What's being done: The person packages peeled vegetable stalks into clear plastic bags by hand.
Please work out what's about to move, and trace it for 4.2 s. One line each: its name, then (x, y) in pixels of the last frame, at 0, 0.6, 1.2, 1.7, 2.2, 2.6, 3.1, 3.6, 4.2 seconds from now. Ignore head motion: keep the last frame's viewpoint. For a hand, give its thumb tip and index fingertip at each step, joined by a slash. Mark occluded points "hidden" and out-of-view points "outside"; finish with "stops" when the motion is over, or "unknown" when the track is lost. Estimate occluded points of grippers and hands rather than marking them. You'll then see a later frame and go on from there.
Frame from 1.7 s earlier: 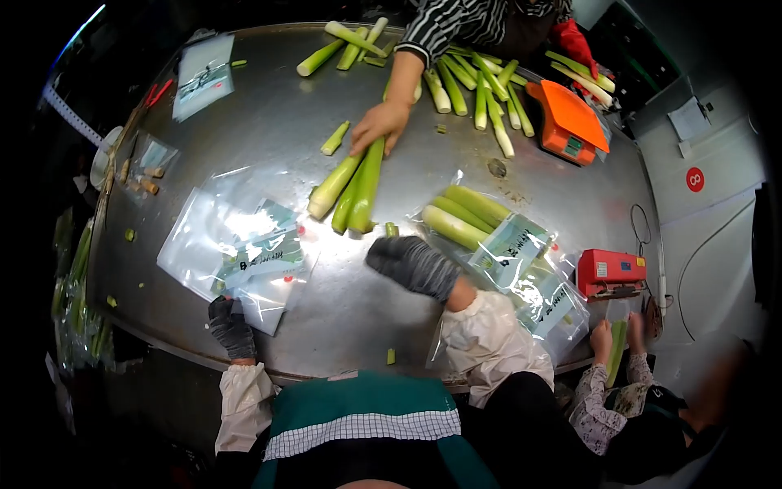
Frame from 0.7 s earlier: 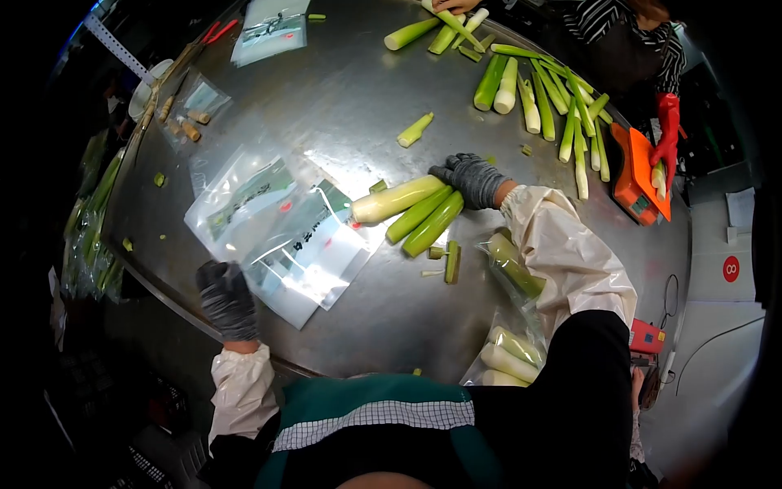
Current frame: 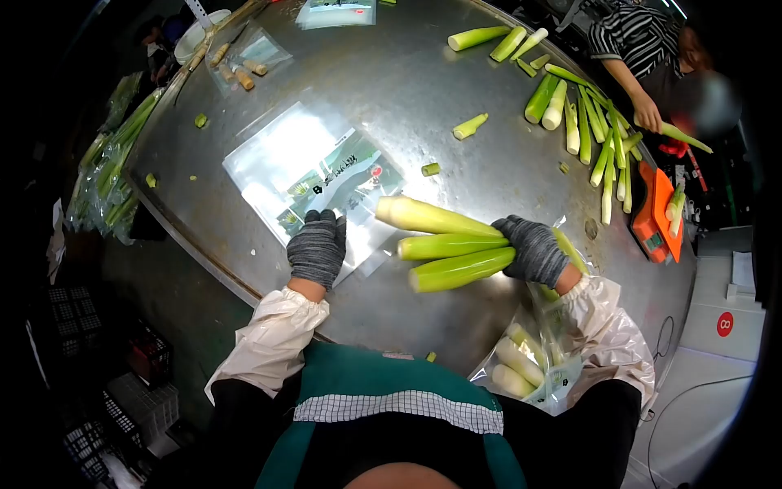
bunch of three peeled stalks: (447, 246) (416, 265) (418, 243) (429, 222) (452, 271) (412, 235) (390, 238) (356, 220) (367, 228)
clear plastic bag with green label: (336, 183) (333, 176) (351, 191) (350, 194) (349, 191) (350, 194) (348, 192) stops
left hand: (340, 219)/(329, 220) (340, 223)/(330, 229) (369, 261)/(365, 261) (381, 251)/(369, 252) (385, 236)/(372, 241) (386, 248)/(373, 253) (373, 244)/(362, 251) (371, 257)/(359, 263) (359, 274)/(349, 262)
right hand: (503, 257)/(495, 231) (476, 287)/(464, 250) (441, 294)/(435, 284) (438, 248)/(433, 241) (472, 329)/(474, 310) (427, 276)/(429, 258) (454, 325)/(462, 300) (397, 260)/(395, 243) (404, 218)/(407, 222)

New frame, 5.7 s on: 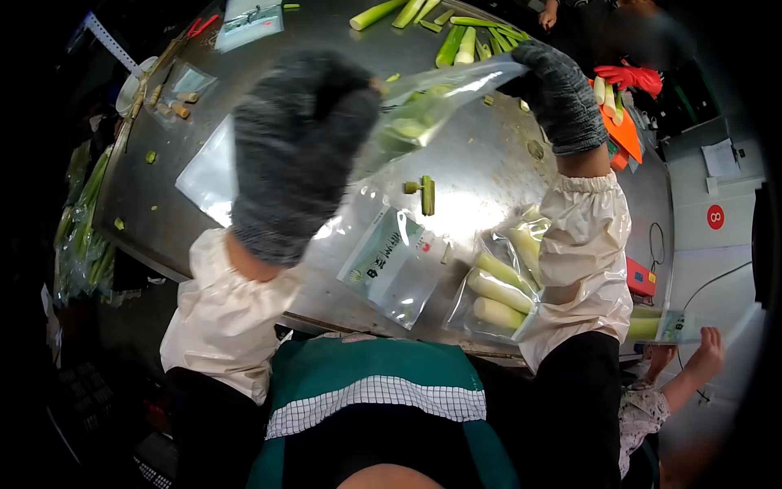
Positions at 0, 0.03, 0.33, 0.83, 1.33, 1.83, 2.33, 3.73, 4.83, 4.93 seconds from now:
bunch of three peeled stalks: (412, 120) (425, 119) (482, 168) (513, 207) stops
clear plastic bag with green label: (419, 110) (437, 109) (517, 159) (542, 233) (551, 231) stops
clear plastic bag with green label: (391, 257) (391, 257) (391, 257) (391, 257) (403, 244) (396, 227) (355, 244) (432, 123) (306, 162) (302, 162)
left hand: (381, 96)/(377, 86) (403, 99)/(400, 86) (544, 198)/(550, 182) (458, 292)/(455, 276) (356, 295)/(369, 276) (347, 264)/(352, 253) (344, 288)/(354, 276) (212, 216)/(207, 205) (292, 248)/(287, 243) (278, 242)/(276, 241)
right hand: (503, 81)/(509, 57) (513, 86)/(519, 63) (595, 164)/(598, 152) (604, 252)/(603, 243) (575, 225)/(587, 205) (463, 274)/(464, 266) (446, 258)/(438, 268) (469, 164)/(463, 151) (284, 223)/(285, 213) (294, 219)/(296, 206)

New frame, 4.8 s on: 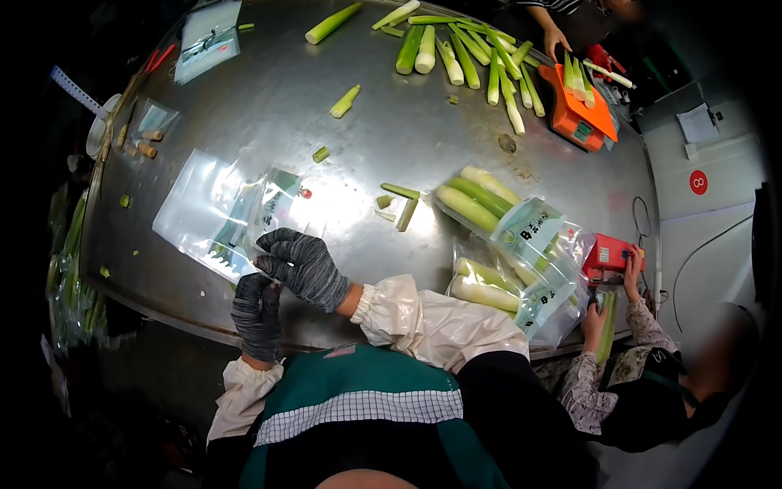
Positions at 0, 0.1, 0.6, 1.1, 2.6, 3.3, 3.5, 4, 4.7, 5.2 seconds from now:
clear plastic bag with green label: (271, 203) (268, 204) (173, 216) (174, 210) (255, 217) (277, 202) (277, 203) (253, 214) (244, 231) (249, 230)
pair of pale green peeled stalks: hidden hidden hidden hidden hidden hidden hidden (376, 160) (377, 169) (381, 178)
green stalk trimmings: (402, 203) (402, 203) (347, 179) (309, 147) stops
small green stalk offcut: (393, 327) (393, 327) (393, 327) (390, 321) (310, 168) stops
left hand: (274, 283)/(268, 280) (259, 280)/(257, 279) (163, 293)/(150, 290) (166, 293)/(161, 293) (291, 263)/(279, 268) (269, 273)/(256, 272) (272, 279)/(261, 271) (208, 276)/(205, 276) (237, 280)/(230, 280) (252, 277)/(242, 275)
right hand: (260, 264)/(261, 252) (270, 259)/(271, 243) (364, 135)/(371, 132) (391, 317)/(397, 297) (298, 280)/(292, 268) (306, 286)/(294, 255) (302, 298)/(281, 261) (333, 274)/(331, 264) (407, 141)/(383, 124) (419, 159)/(406, 146)

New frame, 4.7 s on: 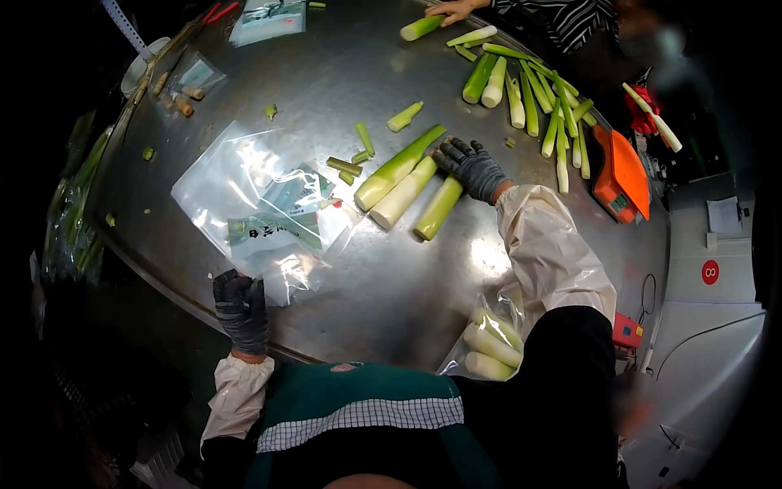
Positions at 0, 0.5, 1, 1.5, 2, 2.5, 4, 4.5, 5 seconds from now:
clear plastic bag with green label: (272, 231) (277, 230) (274, 229) (276, 230) (281, 233) (278, 232) (281, 230) (279, 225) (265, 215)
pair of pale green peeled stalks: (423, 199) (423, 208) (440, 246) (372, 305) (356, 300) (353, 301) (355, 301) (353, 297) (345, 266)
left hand: (255, 282)/(248, 282) (271, 282)/(261, 278) (261, 277)/(258, 281) (285, 267)/(282, 269) (303, 282)/(295, 285) (318, 305)/(323, 287) (178, 322)/(174, 313) (306, 276)/(306, 267) (304, 278)/(306, 262)
right hand: (458, 177)/(438, 152) (463, 196)/(454, 180) (482, 296)/(464, 280) (431, 356)/(415, 335) (396, 349)/(391, 341) (387, 336)/(378, 326) (386, 334)/(376, 322) (381, 339)/(373, 324) (377, 281)/(357, 270)

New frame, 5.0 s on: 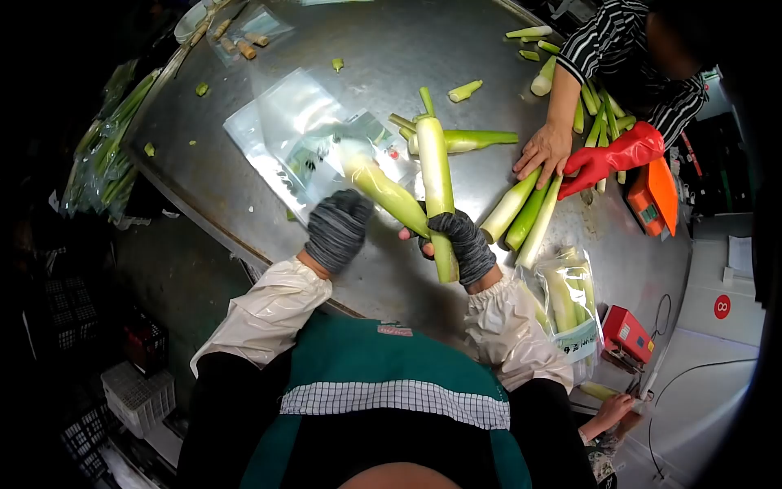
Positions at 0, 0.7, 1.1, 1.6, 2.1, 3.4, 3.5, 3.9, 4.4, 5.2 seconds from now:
clear plastic bag with green label: (330, 147) (359, 157) (357, 143) (357, 148) (351, 150) (347, 140) (347, 142) (400, 158) (539, 212) (600, 253)
pair of pale green peeled stalks: (413, 196) (435, 177) (427, 224) (383, 173) (372, 172) (359, 182) (360, 185) (438, 186) (550, 263) (586, 230)
tapered green and white stalk: (463, 141) (463, 141) (463, 141) (460, 141) (473, 149) (369, 193) (369, 196) (377, 139) (445, 170) hidden
left hand: (358, 214)/(363, 198) (388, 207)/(392, 200) (400, 179)/(399, 170) (381, 207)/(385, 197) (382, 207)/(385, 188) (341, 200)/(334, 196) (341, 196)/(334, 190) (297, 120)/(296, 113) (367, 104)/(369, 72) (638, 304)/(640, 299)
right hand: (436, 221)/(414, 212) (435, 204)/(442, 195) (468, 296)/(479, 271) (474, 156)/(475, 138) (524, 177)/(519, 159) (384, 190)/(387, 195) (381, 194)/(383, 199) (448, 146)/(450, 158) (577, 181)/(580, 164) (649, 295)/(646, 293)

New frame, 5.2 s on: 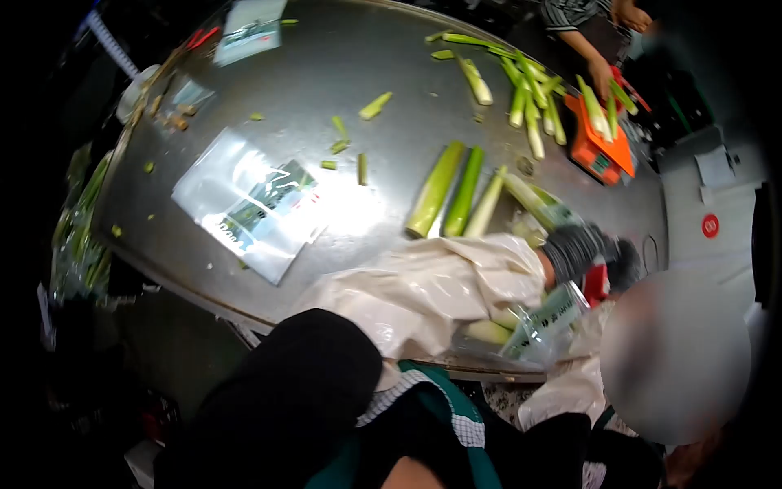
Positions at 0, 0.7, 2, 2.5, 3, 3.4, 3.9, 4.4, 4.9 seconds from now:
clear plastic bag with green label: (550, 218) hidden (534, 245) stops
pair of pale green peeled stalks: (528, 199) hidden (504, 214) stops
pair of stalks, one green and one white: (474, 198) (474, 198) (474, 198) (474, 198) (470, 206) (472, 206) (455, 193) (361, 236) (353, 231)
clear plastic bag with green label: hidden (273, 200) (288, 214) (284, 207) (276, 197) (278, 199) (275, 193) (313, 189) (312, 200)
left hand: (596, 253)/(598, 247) (292, 258)/(289, 242) (288, 263)/(283, 261) (265, 247)/(267, 250) (260, 254)/(260, 253) (266, 254)/(264, 252) (262, 226)/(260, 225) (312, 229)/(309, 228) (339, 244)/(336, 236)
right hand: (620, 242)/(616, 241) (473, 193)/(484, 170) (333, 247)/(333, 252) (489, 186)/(478, 167) (489, 186)/(467, 169) (499, 206)/(468, 179) (490, 177)/(479, 171) (427, 261)/(417, 221) (396, 276)/(407, 237)

